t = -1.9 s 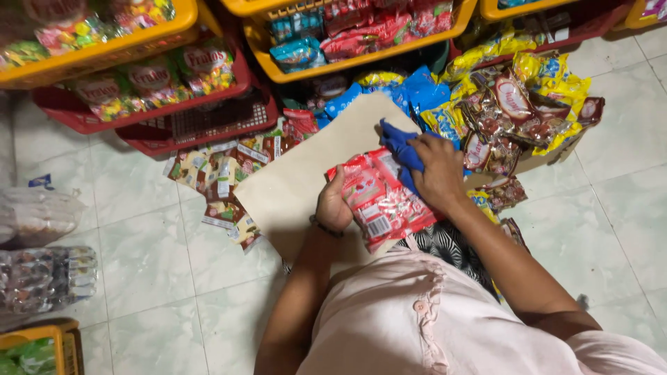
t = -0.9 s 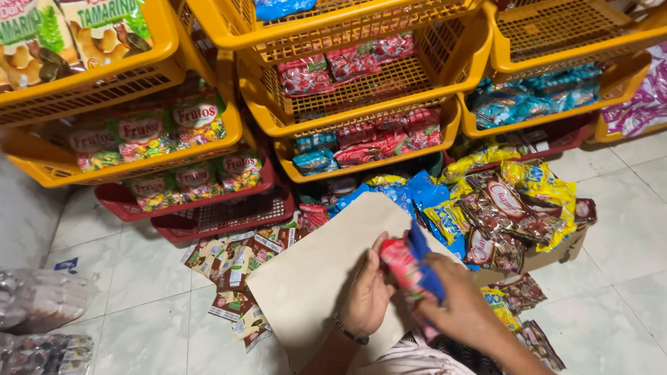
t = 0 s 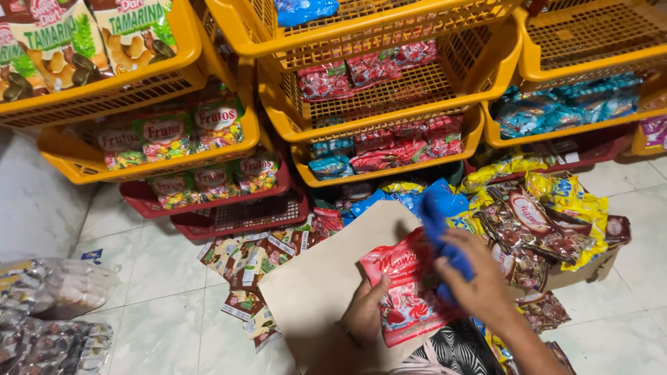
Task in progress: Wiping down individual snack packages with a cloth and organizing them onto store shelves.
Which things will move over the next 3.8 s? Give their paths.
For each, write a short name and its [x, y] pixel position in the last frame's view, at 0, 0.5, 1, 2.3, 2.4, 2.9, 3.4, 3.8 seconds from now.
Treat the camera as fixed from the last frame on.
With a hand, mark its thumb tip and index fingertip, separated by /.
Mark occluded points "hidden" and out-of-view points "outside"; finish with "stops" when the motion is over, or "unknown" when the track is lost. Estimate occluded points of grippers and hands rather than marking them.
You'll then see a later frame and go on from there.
blue cloth: [444, 237] [411, 271] [447, 262] [435, 261] [429, 266] [401, 231] [435, 259] [455, 213]
red Monami candy bag: [406, 290] [393, 297] [404, 282] [409, 295] [405, 295] [374, 290] [344, 248] [376, 202]
left hand: [385, 280]/[396, 268] [377, 282]/[390, 272] [386, 280]/[382, 265] [399, 287]/[392, 281] [399, 282]/[395, 277] [358, 278]/[361, 262] [324, 243]/[326, 221] [361, 186]/[360, 174]
right hand: [439, 267]/[439, 243] [406, 301]/[404, 267] [458, 279]/[446, 255] [442, 275]/[434, 255] [436, 277]/[427, 256] [409, 242]/[400, 224] [416, 252]/[411, 251] [440, 197]/[419, 199]

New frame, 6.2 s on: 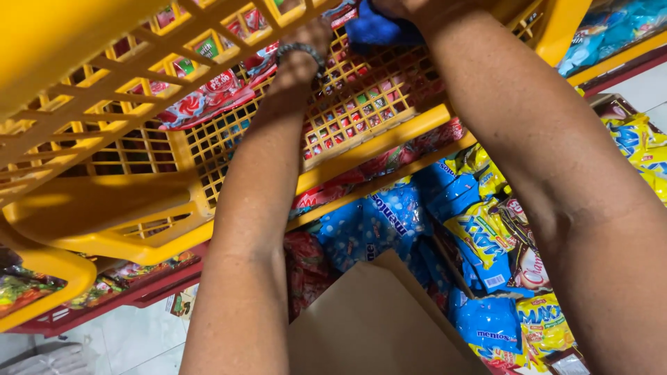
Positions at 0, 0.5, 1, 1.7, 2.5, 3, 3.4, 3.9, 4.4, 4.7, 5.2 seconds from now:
blue cloth: [380, 26] hidden hidden [460, 315] [338, 247] [331, 241] [323, 236] [351, 218] outside outside outside
red Monami candy bag: hidden hidden hidden hidden [304, 224] [304, 224] [297, 222] [305, 199] outside outside [303, 364]
beige cardboard sheet: [375, 328] [375, 328] [333, 346] [292, 353] [299, 366] [290, 364] [284, 363] outside outside outside outside
left hand: [328, 12]/outside [279, 222]/[273, 198] [272, 351]/[246, 327] outside/[233, 372] outside outside outside/[211, 374] [268, 368]/[231, 345] [324, 368]/[302, 308] outside/[307, 335] [268, 343]/[299, 320]

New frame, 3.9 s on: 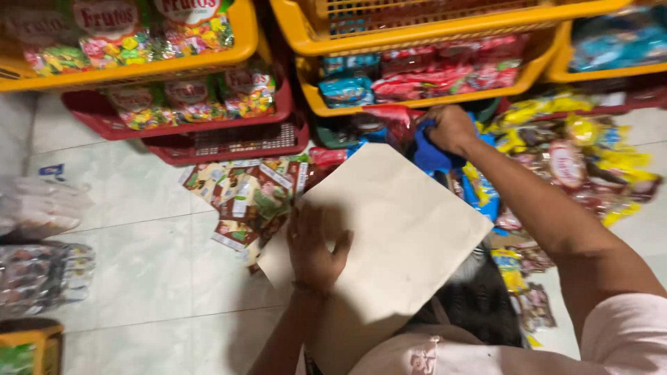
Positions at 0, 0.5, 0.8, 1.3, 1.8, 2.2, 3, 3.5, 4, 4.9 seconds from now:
blue cloth: [429, 151] [604, 237] [496, 273] [458, 330] [449, 315] [479, 279] [486, 310] [485, 300] [490, 339] [518, 264]
red Monami candy bag: [394, 123] [532, 167] [412, 259] [379, 244] [373, 238] [396, 239] [410, 281] [410, 281] [403, 298] [404, 266]
beige cardboard sheet: [373, 250] [431, 361] outside stops
left hand: [353, 235]/[325, 206] [416, 238]/[396, 194] [380, 246]/[387, 222] [336, 228]/[365, 219] [331, 227]/[356, 216] [336, 244]/[359, 217] [383, 275]/[377, 258] [363, 258]/[362, 259] [358, 262]/[362, 257] [356, 243]/[366, 231]
right hand: [429, 131]/[418, 122] [602, 201]/[580, 178] [493, 246]/[478, 231] [435, 298]/[430, 286] [436, 289]/[435, 277] [479, 247]/[478, 236] [480, 270]/[477, 268] [491, 271]/[484, 264] [482, 289]/[476, 281] [511, 274]/[546, 231]

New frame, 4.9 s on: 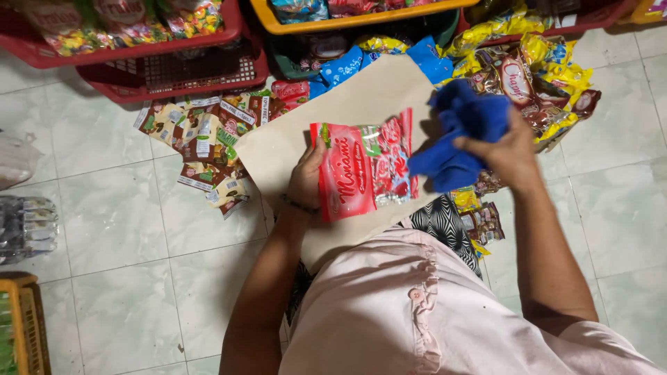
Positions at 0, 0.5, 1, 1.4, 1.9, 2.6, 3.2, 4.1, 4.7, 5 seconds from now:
blue cloth: [461, 135] [359, 187] [406, 138] [419, 171] [424, 170] [423, 163] [429, 172] [425, 167] [428, 184] [431, 180]
red Monami candy bag: [363, 167] [359, 156] [352, 173] [348, 171] [353, 134] [349, 136] [357, 151] [365, 159] [365, 152] [370, 142]
left hand: [315, 145]/[325, 137] [312, 135]/[328, 122] [311, 136]/[335, 124] [301, 123]/[342, 122] [356, 173]/[352, 141] [364, 174]/[352, 138] [363, 187]/[359, 153] [366, 179]/[356, 145] [348, 156]/[344, 139] [366, 177]/[361, 141]
right hand: [455, 145]/[484, 101] [367, 201]/[347, 176] [390, 143]/[378, 122] [382, 162]/[373, 140] [391, 166]/[384, 131] [391, 166]/[392, 143] [395, 164]/[392, 131] [394, 149]/[399, 135] [392, 176]/[391, 147] [403, 149]/[402, 136]

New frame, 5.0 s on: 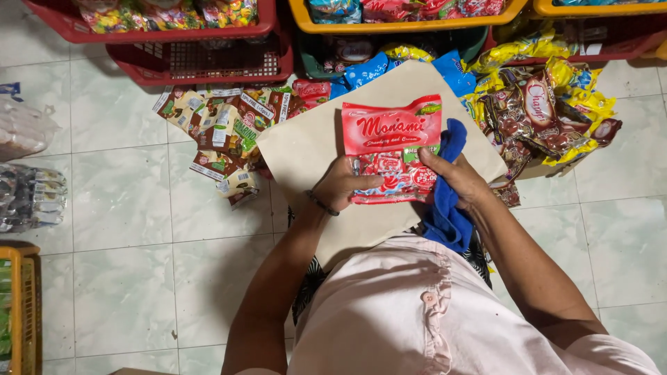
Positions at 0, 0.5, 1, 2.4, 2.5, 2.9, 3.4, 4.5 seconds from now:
blue cloth: [449, 193] [493, 129] [439, 176] [433, 197] stops
red Monami candy bag: [392, 150] [436, 95] [382, 149] [383, 161] [382, 161] [380, 158] [385, 156] [377, 153]
left hand: [386, 184]/[383, 148] [368, 156]/[371, 147] [348, 155]/[357, 139] [370, 176]/[357, 150] [370, 166]/[357, 150] [366, 158]/[359, 150] [375, 156]/[362, 140] [372, 163]/[362, 162]
right hand: [424, 160]/[422, 147] [442, 154]/[470, 117] [441, 165]/[439, 148] [404, 177]/[406, 150] [405, 177]/[406, 151] [409, 165]/[409, 147] [414, 166]/[412, 146] [406, 172]/[403, 146]

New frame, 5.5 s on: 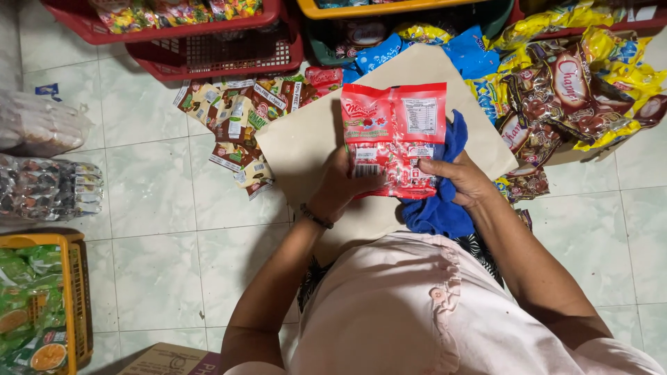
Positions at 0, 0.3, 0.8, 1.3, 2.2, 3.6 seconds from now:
blue cloth: [442, 198] [443, 197] [444, 204] [439, 205] [457, 200] [450, 177]
red Monami candy bag: [393, 142] [392, 139] [392, 151] [413, 129] [409, 157] [351, 131]
left hand: [389, 182]/[374, 158] [381, 181]/[371, 161] [380, 168]/[371, 159] [352, 151]/[372, 151] [389, 169]/[377, 159] [339, 134]/[331, 119]
right hand: [421, 169]/[420, 139] [429, 174]/[425, 144] [428, 170]/[423, 145] [426, 172]/[427, 142] [448, 138]/[459, 110] [458, 142]/[448, 134]

